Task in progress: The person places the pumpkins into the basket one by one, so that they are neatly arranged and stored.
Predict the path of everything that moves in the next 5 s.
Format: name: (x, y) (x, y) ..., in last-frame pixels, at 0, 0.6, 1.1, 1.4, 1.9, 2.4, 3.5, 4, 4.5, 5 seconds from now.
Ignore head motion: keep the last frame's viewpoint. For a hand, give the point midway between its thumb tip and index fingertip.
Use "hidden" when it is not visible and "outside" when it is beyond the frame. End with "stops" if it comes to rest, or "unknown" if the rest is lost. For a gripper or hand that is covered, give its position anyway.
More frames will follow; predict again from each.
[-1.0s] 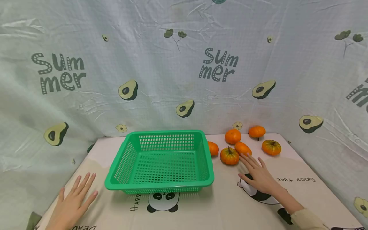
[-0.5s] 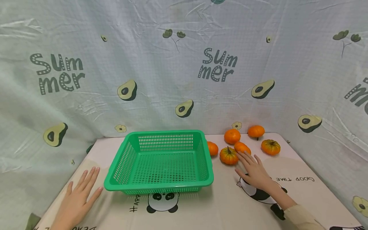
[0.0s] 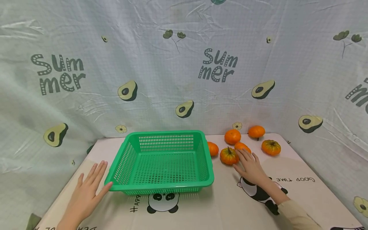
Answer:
small orange pumpkin: (229, 157) (229, 157) (229, 157) (229, 157) (228, 156) (228, 156) (230, 154) (226, 151) (216, 147) (206, 145)
left hand: (108, 172) (118, 170) stops
right hand: (232, 158) (230, 155) (228, 154) (226, 154) (226, 155) (225, 154) (226, 154) (221, 150) (213, 145) (202, 144)

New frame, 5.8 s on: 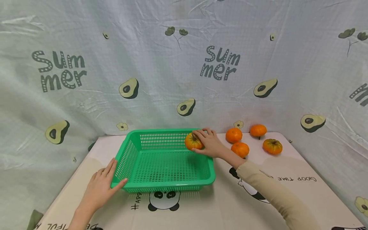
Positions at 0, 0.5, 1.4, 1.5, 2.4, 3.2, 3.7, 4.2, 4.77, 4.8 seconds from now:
small orange pumpkin: (194, 142) (191, 144) (190, 153) stops
right hand: (190, 140) (186, 143) (187, 143) (187, 143) (207, 138) (241, 139) (262, 141) (272, 142) (270, 145) (270, 145)

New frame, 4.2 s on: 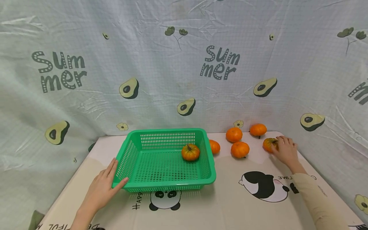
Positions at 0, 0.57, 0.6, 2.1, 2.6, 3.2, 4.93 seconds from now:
small orange-green pumpkin: (272, 146) (272, 145) (273, 145) (272, 146) (272, 147) (266, 147) (224, 155)
right hand: (272, 142) (270, 144) (270, 144) (270, 147) (268, 146) (264, 146) (220, 154)

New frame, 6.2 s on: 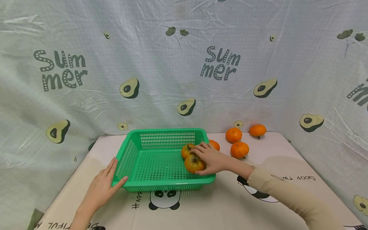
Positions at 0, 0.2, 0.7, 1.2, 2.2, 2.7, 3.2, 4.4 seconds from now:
right hand: (189, 162) (188, 164) (188, 165) (188, 165) (218, 143) (243, 135) (256, 127) (256, 133)

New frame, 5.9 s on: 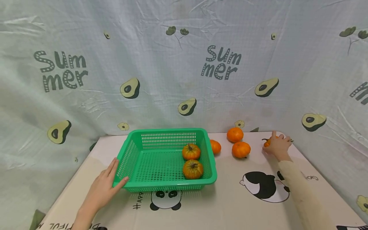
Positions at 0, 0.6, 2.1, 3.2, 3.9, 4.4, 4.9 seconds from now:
small orange pumpkin: (270, 143) (272, 145) (244, 143) (211, 141) (178, 130) (171, 137) (174, 143)
right hand: (266, 141) (268, 144) (240, 140) (205, 140) (174, 128) (166, 136) (169, 141)

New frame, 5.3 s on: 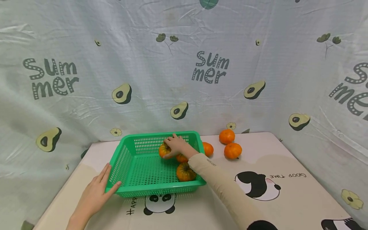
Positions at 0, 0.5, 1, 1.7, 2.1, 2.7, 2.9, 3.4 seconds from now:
right hand: (161, 149) (160, 153) (158, 156) (157, 151) (160, 145) (189, 140) (201, 141) (222, 145)

